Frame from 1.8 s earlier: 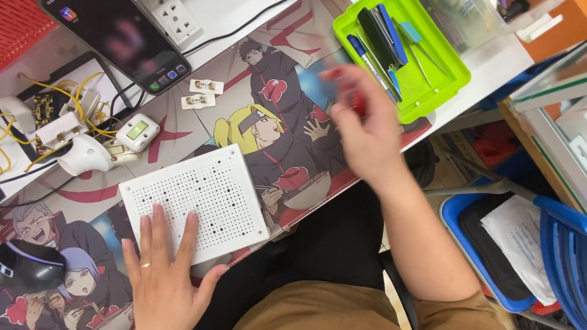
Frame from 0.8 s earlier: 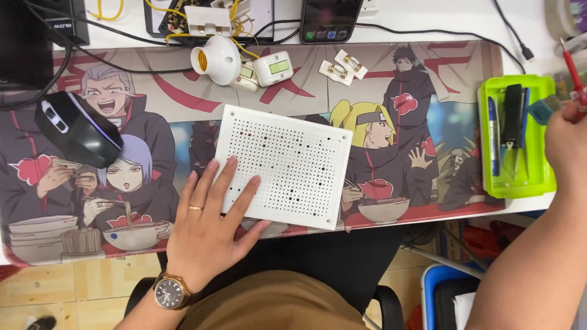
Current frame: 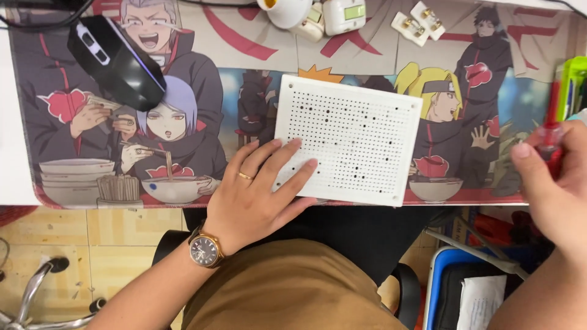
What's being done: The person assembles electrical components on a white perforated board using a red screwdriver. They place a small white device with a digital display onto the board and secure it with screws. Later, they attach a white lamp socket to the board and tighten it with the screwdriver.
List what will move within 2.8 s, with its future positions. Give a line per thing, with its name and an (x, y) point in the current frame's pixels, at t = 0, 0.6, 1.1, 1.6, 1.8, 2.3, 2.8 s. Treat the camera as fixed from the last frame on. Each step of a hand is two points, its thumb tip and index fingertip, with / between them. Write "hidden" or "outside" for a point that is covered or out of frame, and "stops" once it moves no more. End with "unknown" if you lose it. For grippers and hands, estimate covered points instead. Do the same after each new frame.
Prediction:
white perforated board: (347, 141) (324, 160) (319, 134) (316, 133) (315, 135) (306, 150) (365, 174)
red screwdriver: (549, 128) (497, 98) (498, 98) (496, 105) stops
left hand: (317, 198)/(313, 162) (314, 210)/(318, 195) (320, 143)/(328, 88) (338, 177)/(343, 109) (338, 177)/(340, 112) (294, 208)/(298, 160) (294, 187)/(297, 151)
right hand: (528, 141)/(537, 143) (483, 128)/(489, 103) (473, 115)/(494, 92) (355, 161)/(364, 116) (334, 170)/(345, 116) (319, 206)/(336, 141) (388, 166)/(415, 129)

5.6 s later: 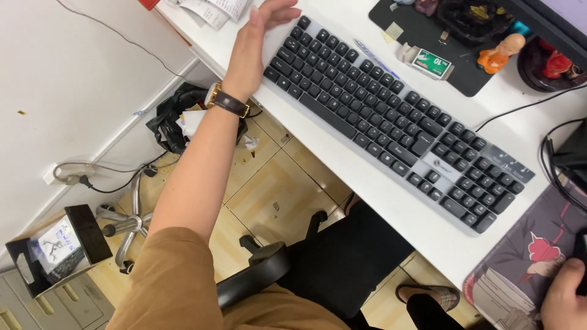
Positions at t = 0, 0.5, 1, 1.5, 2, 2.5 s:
black computer mouse: hidden hidden outside (586, 252) outside outside
left hand: (251, 15)/(295, 0) outside outside (280, 17)/(313, 6) (289, 6)/(321, 4) (293, 7)/(327, 6)

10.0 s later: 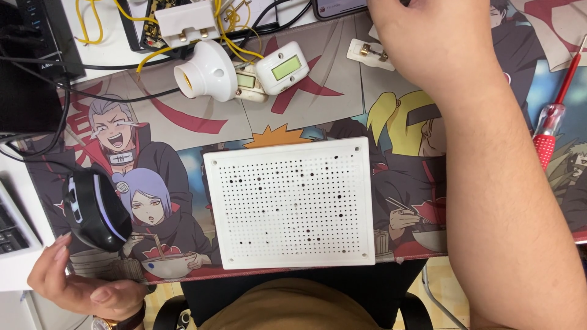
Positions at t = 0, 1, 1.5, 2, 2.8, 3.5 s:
red screwdriver: (555, 110) (555, 110) (547, 111) (540, 112) (491, 138) (500, 145)
left hand: (93, 293)/(61, 250) (91, 292)/(63, 250) (92, 296)/(67, 260) (113, 303)/(87, 279) (140, 284)/(133, 259) (280, 273)/(282, 202)

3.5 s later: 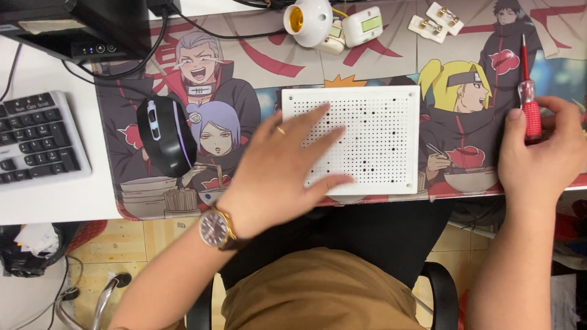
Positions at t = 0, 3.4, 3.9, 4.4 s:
white lamp socket: (308, 20) (313, 109) (315, 108) (328, 118)
left hand: (352, 177)/(343, 127) (309, 109)/(308, 85) (312, 109)/(310, 85) (326, 122)/(324, 99)

